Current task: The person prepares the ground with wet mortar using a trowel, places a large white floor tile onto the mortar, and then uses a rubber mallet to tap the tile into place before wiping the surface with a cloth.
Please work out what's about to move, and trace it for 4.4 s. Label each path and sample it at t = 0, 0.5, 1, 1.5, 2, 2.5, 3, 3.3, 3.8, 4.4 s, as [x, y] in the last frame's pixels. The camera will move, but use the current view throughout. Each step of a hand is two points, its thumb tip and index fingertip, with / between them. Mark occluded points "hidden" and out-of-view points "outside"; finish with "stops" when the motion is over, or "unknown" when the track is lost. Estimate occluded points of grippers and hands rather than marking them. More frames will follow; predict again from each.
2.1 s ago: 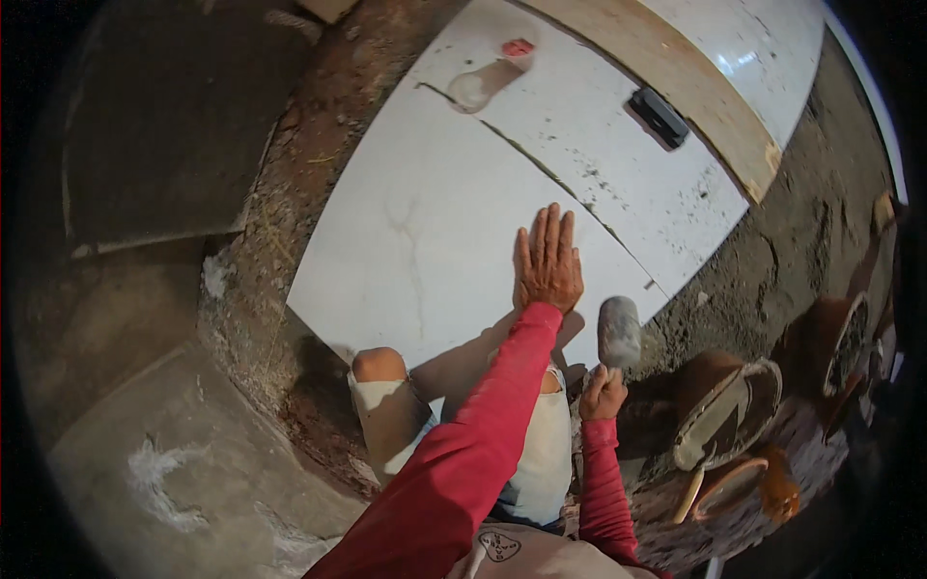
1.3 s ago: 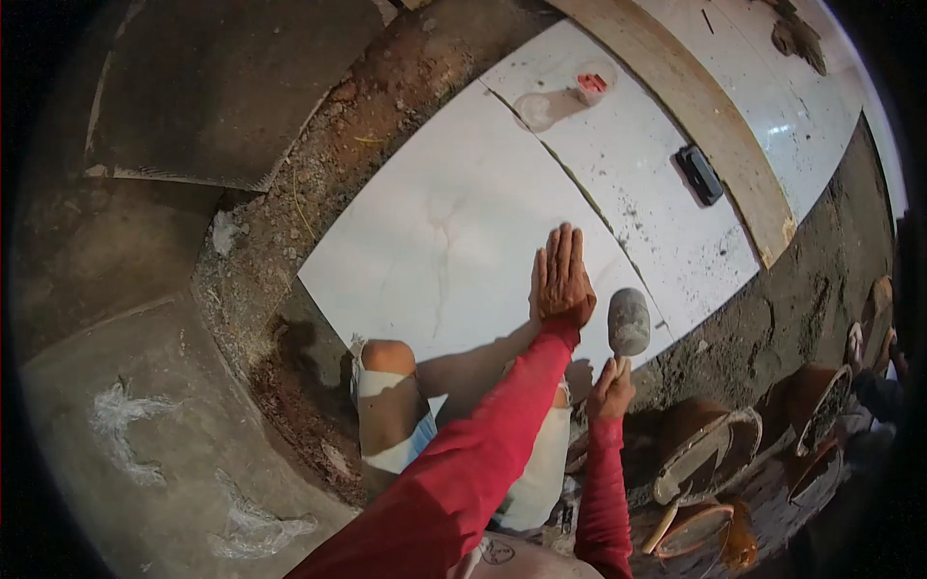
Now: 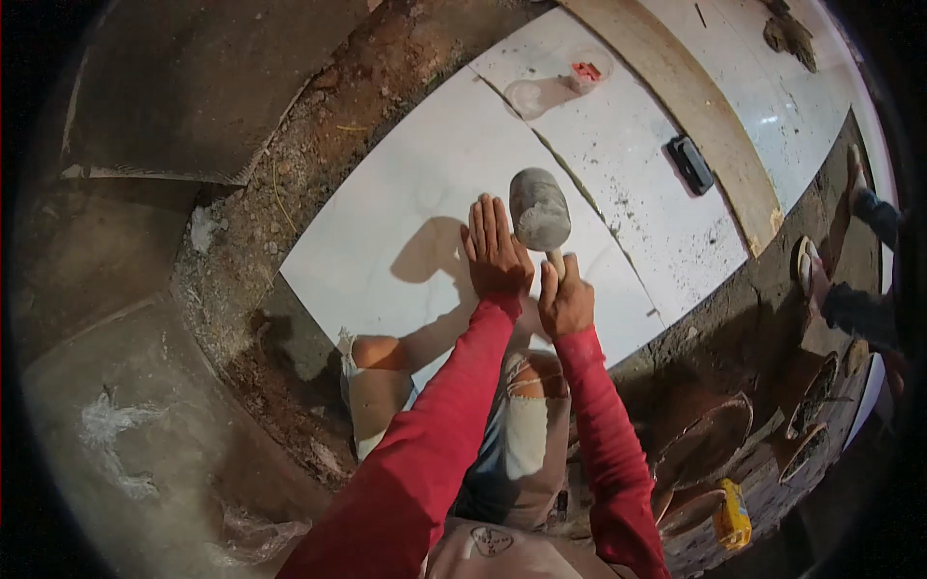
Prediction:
rubber mallet with wooden handle: [543, 221] [547, 203] [560, 220] [576, 293] [589, 336] [595, 349] [602, 377] [599, 345] [606, 328] [598, 332]
right hand: [541, 264]/[555, 268] [548, 247]/[563, 251] [565, 265]/[581, 265] [577, 333]/[588, 334] [579, 365]/[589, 361] [586, 381]/[593, 381] [590, 398]/[596, 395] [590, 381]/[593, 384] [593, 364]/[597, 369] [593, 375]/[595, 377]

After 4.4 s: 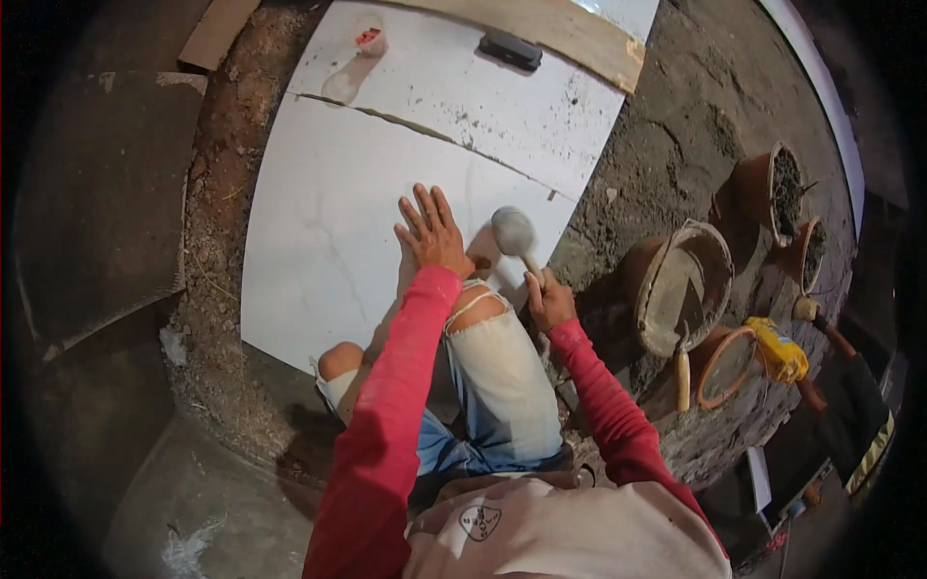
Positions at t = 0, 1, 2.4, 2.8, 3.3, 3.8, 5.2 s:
rubber mallet with wooden handle: [517, 239] [511, 203] [396, 142] [392, 132] [395, 89] [329, 87] [374, 242]
left hand: [484, 263]/[431, 189] [496, 261]/[429, 198] [503, 254]/[432, 192] [502, 257]/[431, 195] [501, 252]/[428, 188] [503, 229]/[437, 170] [412, 337]/[348, 315]
right hand: [534, 279]/[540, 280] [513, 237]/[520, 241] [429, 173]/[447, 171] [423, 164]/[436, 164] [421, 137]/[438, 143] [393, 125]/[403, 116] [416, 294]/[431, 283]

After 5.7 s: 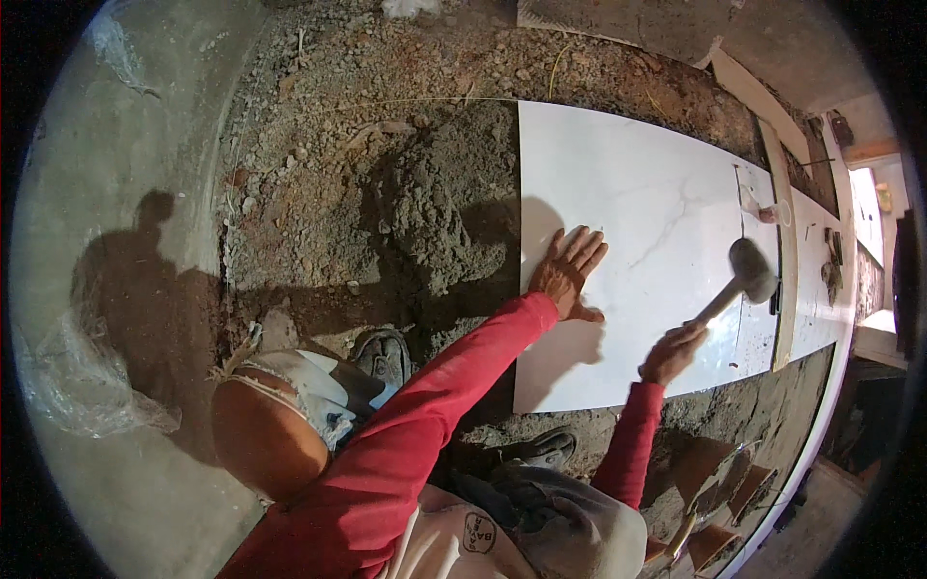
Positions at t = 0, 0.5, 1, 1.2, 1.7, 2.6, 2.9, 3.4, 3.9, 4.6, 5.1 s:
rubber mallet with wooden handle: [743, 279] [744, 307] [662, 341] [657, 383] [636, 370] [596, 434] [610, 422] [624, 416] [627, 387] [605, 354] [650, 329]
right hand: [690, 322]/[679, 324] [699, 357]/[686, 356] [629, 390]/[630, 396] [621, 419]/[621, 419] [597, 416]/[606, 416] [576, 444]/[588, 440] [577, 436]/[587, 427] [589, 443]/[599, 435] [591, 432]/[598, 425] [585, 411]/[590, 413] [626, 379]/[625, 384]

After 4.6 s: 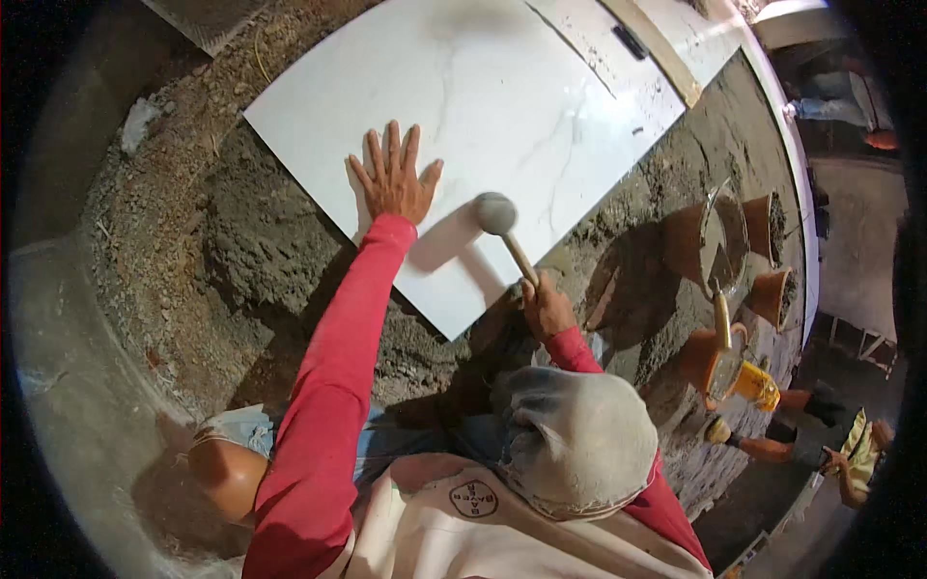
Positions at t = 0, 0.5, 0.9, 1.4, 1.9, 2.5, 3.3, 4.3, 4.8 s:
rubber mallet with wooden handle: [501, 224] [525, 169] [548, 135] [579, 108] [571, 98] [613, 120] [638, 143] [638, 149] [641, 159]
left hand: [444, 164]/[419, 125] [450, 166]/[426, 127] [450, 166]/[424, 129] [477, 156]/[465, 117] [502, 145]/[496, 103] [514, 135]/[505, 95] [570, 174]/[554, 121] [585, 177]/[582, 128] [587, 182]/[583, 125]
right hand: [527, 287]/[535, 284] [540, 231]/[546, 234] [534, 210]/[539, 210] [575, 187]/[592, 166] [573, 163]/[578, 168] [598, 185]/[604, 194] [614, 199]/[645, 172] [618, 192]/[623, 201] [629, 201]/[628, 209]

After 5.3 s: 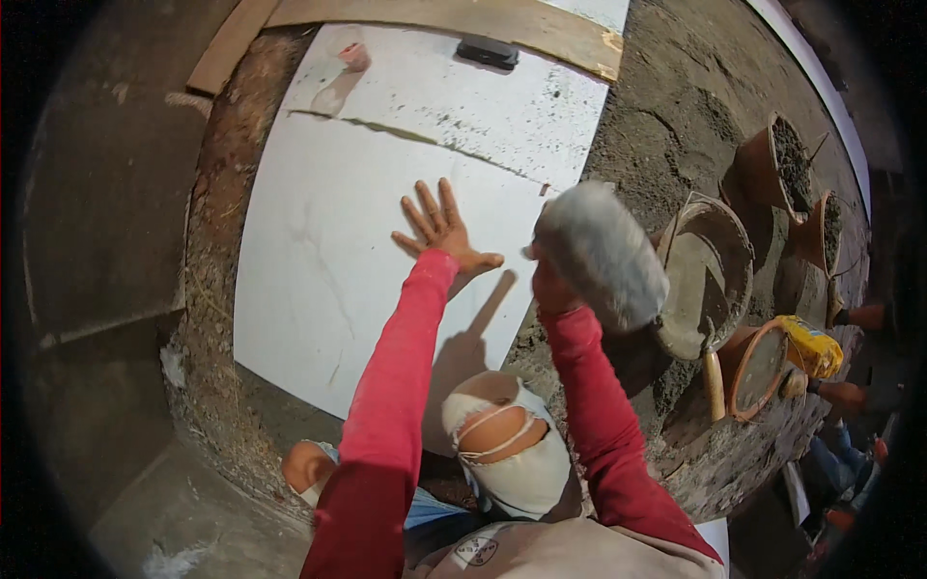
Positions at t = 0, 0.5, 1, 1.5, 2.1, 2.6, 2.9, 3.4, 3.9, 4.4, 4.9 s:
rubber mallet with wooden handle: [597, 258] [517, 308] [510, 277] [546, 256] [545, 242] [552, 243] [549, 242] [551, 236] [550, 234] [554, 230] [478, 179]
left hand: [498, 266]/[438, 183] [469, 260]/[426, 200] [464, 248]/[429, 191] [498, 277]/[433, 190] [501, 264]/[438, 182] [499, 267]/[434, 186] [508, 262]/[442, 181] [508, 259]/[437, 183] [500, 255]/[432, 183] [515, 257]/[446, 182] [470, 247]/[385, 195]
right hand: [531, 249]/[540, 240] [479, 268]/[489, 232] [478, 264]/[490, 217] [543, 277]/[549, 265] [548, 266]/[555, 261] [549, 263]/[555, 261] [551, 266]/[556, 260] [552, 260]/[558, 258] [549, 257]/[553, 255] [554, 244]/[558, 245] [479, 200]/[489, 191]

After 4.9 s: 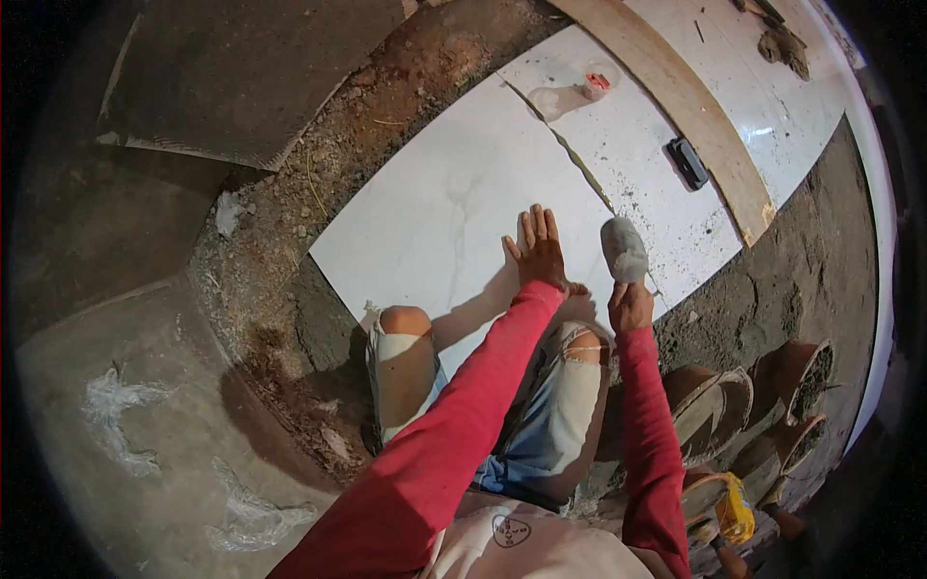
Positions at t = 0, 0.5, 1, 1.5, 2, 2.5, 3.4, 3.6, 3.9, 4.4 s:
rubber mallet with wooden handle: [624, 256] [613, 282] [634, 310] [628, 312] [614, 340] [581, 425] [576, 419] [577, 419] [578, 416] [553, 412]
right hand: [616, 273]/[625, 269] [613, 306]/[626, 307] [628, 327]/[638, 333] [622, 332]/[631, 337] [604, 361]/[608, 361] [569, 441]/[566, 436] [565, 437]/[556, 440] [565, 436]/[558, 437] [566, 434]/[562, 431] [545, 429]/[539, 433]

